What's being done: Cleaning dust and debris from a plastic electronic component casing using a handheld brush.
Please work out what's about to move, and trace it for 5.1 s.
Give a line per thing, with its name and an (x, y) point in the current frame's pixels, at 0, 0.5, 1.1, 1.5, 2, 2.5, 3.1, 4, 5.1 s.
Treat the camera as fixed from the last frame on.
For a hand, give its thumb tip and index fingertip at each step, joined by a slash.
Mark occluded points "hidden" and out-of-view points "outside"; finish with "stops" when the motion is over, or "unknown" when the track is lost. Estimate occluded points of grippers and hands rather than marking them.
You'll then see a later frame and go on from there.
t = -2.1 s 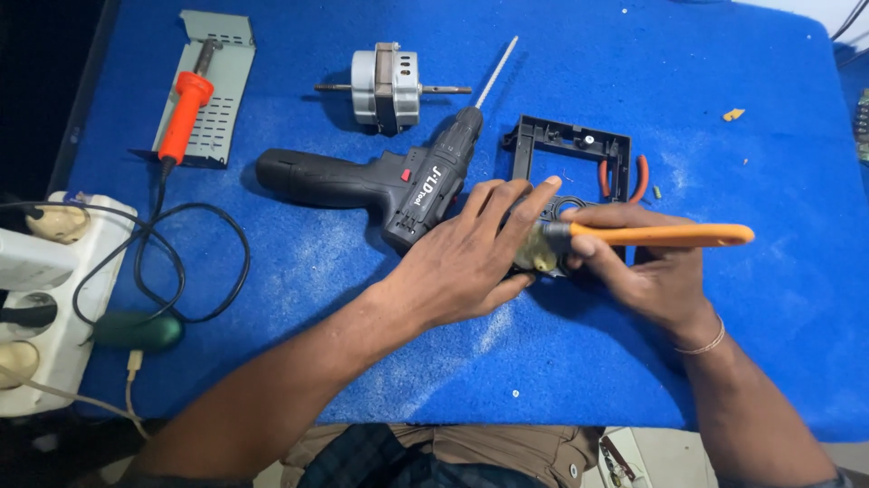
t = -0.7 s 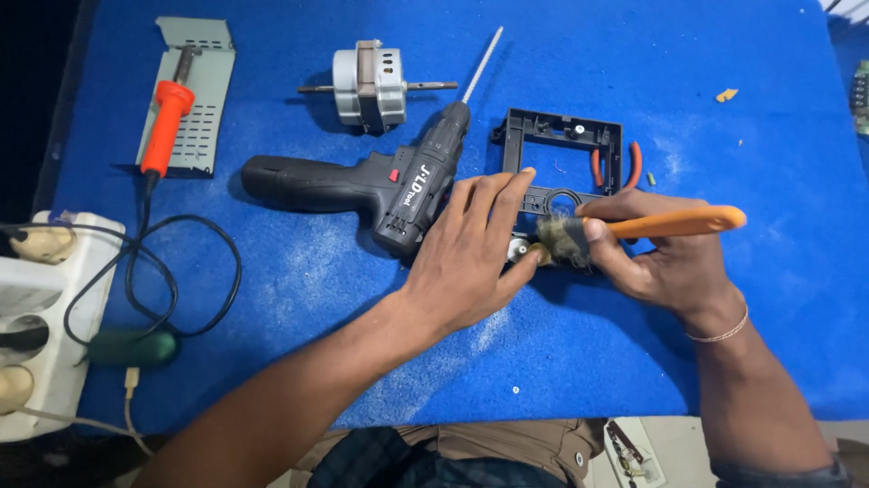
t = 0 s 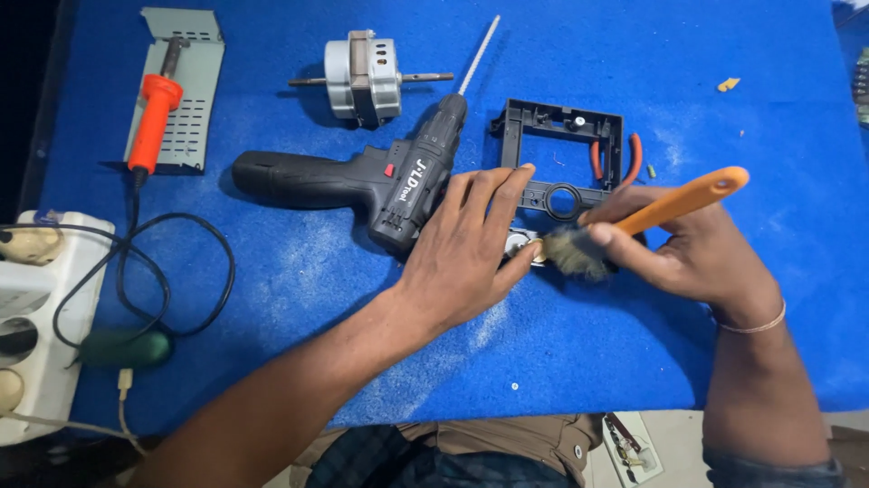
orange-handled paintbrush: (638, 220) (670, 211) (640, 221) (655, 216) (728, 151) (670, 147) (666, 148) (678, 147) (677, 151)
right hand: (592, 238)/(585, 229) (625, 215)/(614, 221) (601, 227)/(590, 237) (610, 227)/(591, 227) (685, 133)/(674, 122) (630, 135)/(635, 118) (628, 143)/(633, 130) (635, 138)/(640, 134) (632, 139)/(633, 125)

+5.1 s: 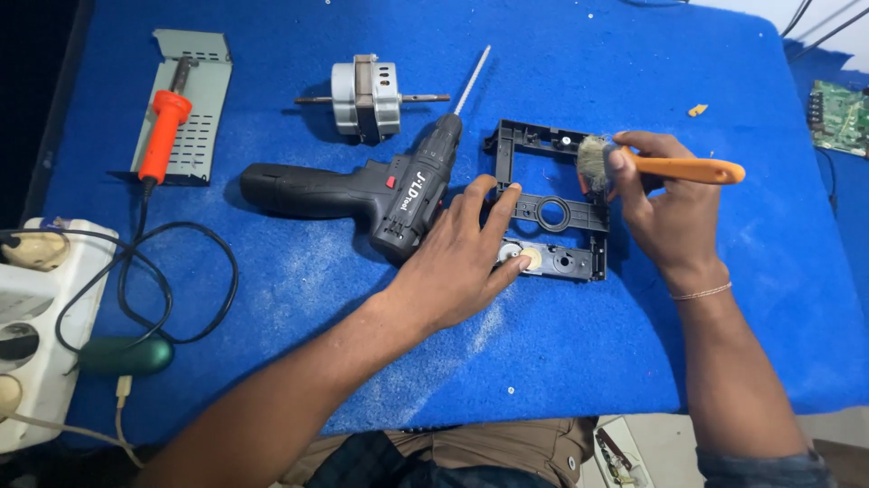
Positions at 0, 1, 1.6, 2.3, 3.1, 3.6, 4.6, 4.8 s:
orange-handled paintbrush: (657, 167) (681, 163) (663, 165) (685, 159) (698, 157) (676, 160) (694, 157) (673, 167)
right hand: (617, 155)/(617, 143) (647, 142)/(639, 139) (627, 150)/(622, 142) (656, 139)/(647, 131) (664, 131)/(656, 128) (645, 140)/(637, 133) (664, 135)/(652, 130) (634, 151)/(623, 151)

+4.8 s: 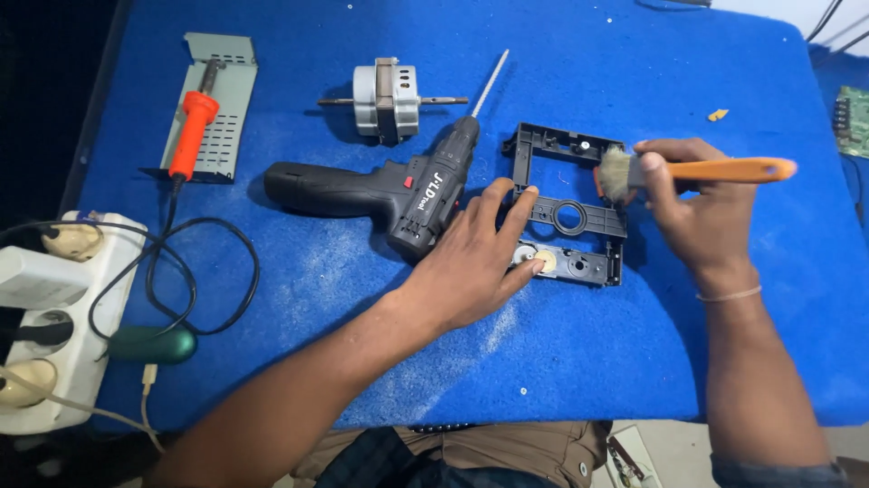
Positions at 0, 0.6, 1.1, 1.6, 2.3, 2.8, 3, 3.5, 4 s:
orange-handled paintbrush: (693, 171) (680, 170) (688, 171) (643, 181) (632, 188) (649, 179) (648, 174) (686, 165) (654, 167)
right hand: (652, 155)/(641, 155) (651, 153)/(643, 148) (653, 149)/(647, 136) (612, 165)/(603, 149) (598, 179)/(601, 170) (612, 167)/(618, 160) (611, 170)/(616, 160) (646, 155)/(653, 143) (617, 160)/(625, 147)

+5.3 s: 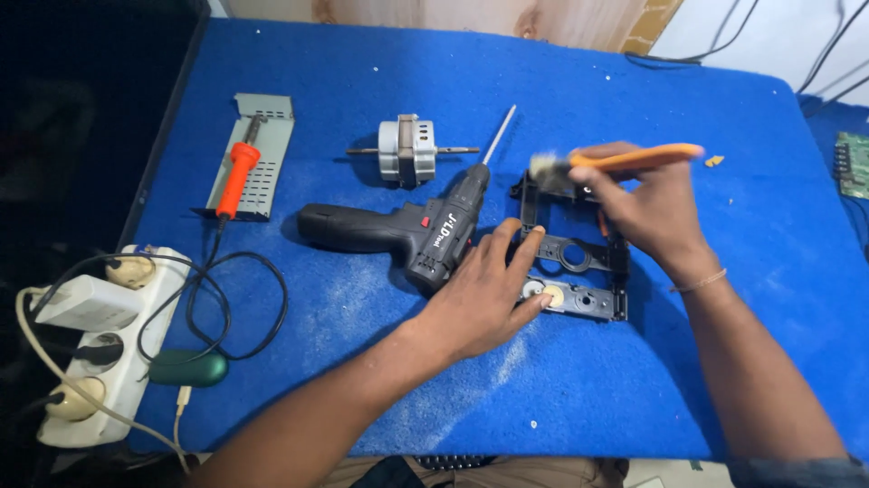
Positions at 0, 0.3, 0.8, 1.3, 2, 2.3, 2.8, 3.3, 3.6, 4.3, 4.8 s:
orange-handled paintbrush: (612, 163) (622, 164) (629, 181) (599, 207) (614, 199) (605, 205) (608, 205) (614, 207) (624, 204) (645, 209) (641, 228)
left hand: (548, 295)/(539, 230) (548, 294)/(540, 229) (548, 292)/(541, 230) (547, 294)/(540, 231) (547, 294)/(541, 230) (548, 293)/(541, 230) (548, 294)/(541, 230) (548, 293)/(541, 229) (548, 293)/(538, 221) (552, 299)/(525, 210) (552, 299)/(531, 212)
right hand: (572, 174)/(572, 159) (586, 165)/(582, 148) (588, 180)/(587, 157) (560, 210)/(548, 187) (583, 184)/(584, 166) (569, 201)/(567, 181) (576, 197)/(574, 179) (578, 200)/(576, 183) (583, 193)/(578, 172) (598, 212)/(586, 200) (590, 235)/(579, 228)

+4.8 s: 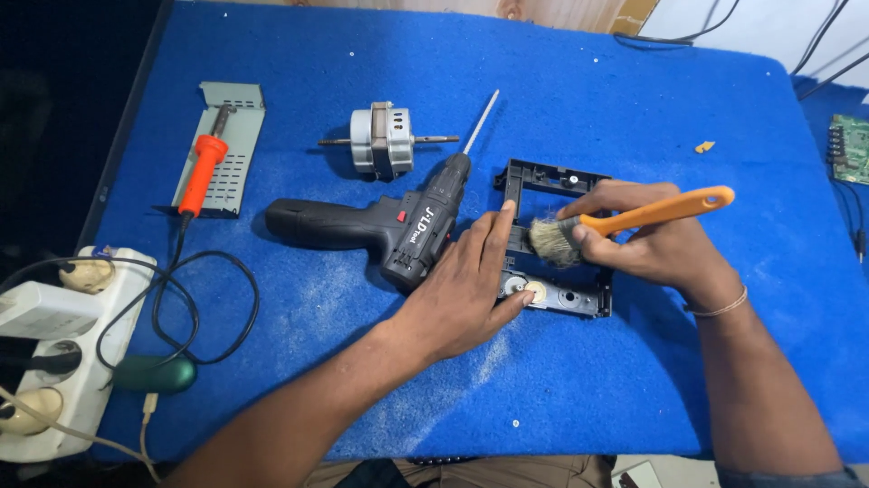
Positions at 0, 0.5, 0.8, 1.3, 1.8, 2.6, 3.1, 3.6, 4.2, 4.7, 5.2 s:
orange-handled paintbrush: (625, 221) (616, 216) (648, 210) (636, 206) (636, 199) (624, 213) (592, 247) (599, 256) (655, 240) (629, 274) (655, 267)
left hand: (534, 296)/(511, 206) (534, 296)/(513, 207) (530, 295)/(517, 217) (531, 295)/(520, 220) (528, 292)/(521, 223) (530, 292)/(520, 222) (533, 296)/(510, 207) (535, 296)/(514, 211) (533, 296)/(518, 218) stops
right hand: (572, 229)/(561, 222) (562, 236)/(550, 220) (599, 230)/(594, 230) (573, 213)/(573, 219) (575, 202)/(571, 206) (555, 227)/(549, 214) (544, 282)/(533, 262) (545, 268)/(579, 268) (576, 252)/(609, 267) (566, 300)/(623, 293) (590, 291)/(660, 286)

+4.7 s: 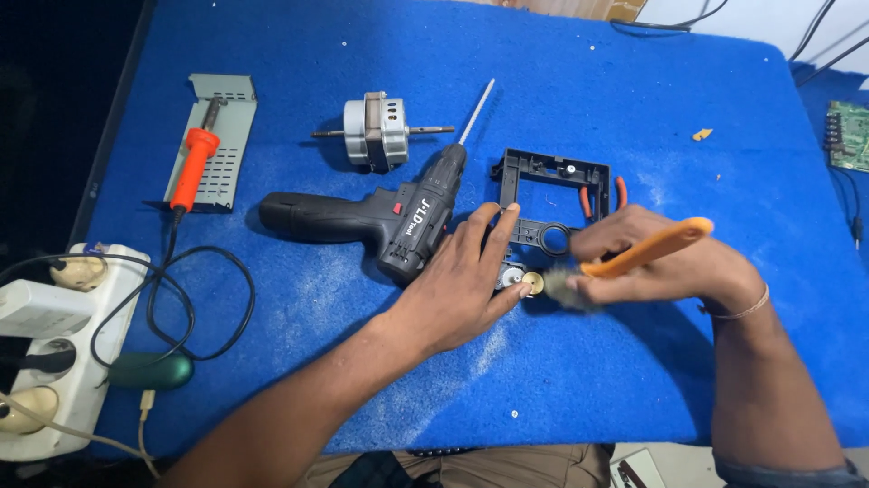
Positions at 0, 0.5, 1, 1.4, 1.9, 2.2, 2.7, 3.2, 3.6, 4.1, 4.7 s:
orange-handled paintbrush: (625, 262) (651, 254) (624, 247) (624, 255) (624, 229) (632, 239) (631, 246) (636, 229) (646, 237) (633, 232) (643, 199)
right hand: (562, 289)/(620, 281) (586, 280)/(656, 274) (566, 267)/(627, 267) (568, 282)/(627, 275) (561, 257)/(620, 267) (581, 266)/(637, 268) (578, 279)/(619, 287) (577, 253)/(622, 266) (589, 260)/(640, 266) (572, 260)/(623, 273) (573, 212)/(620, 229)

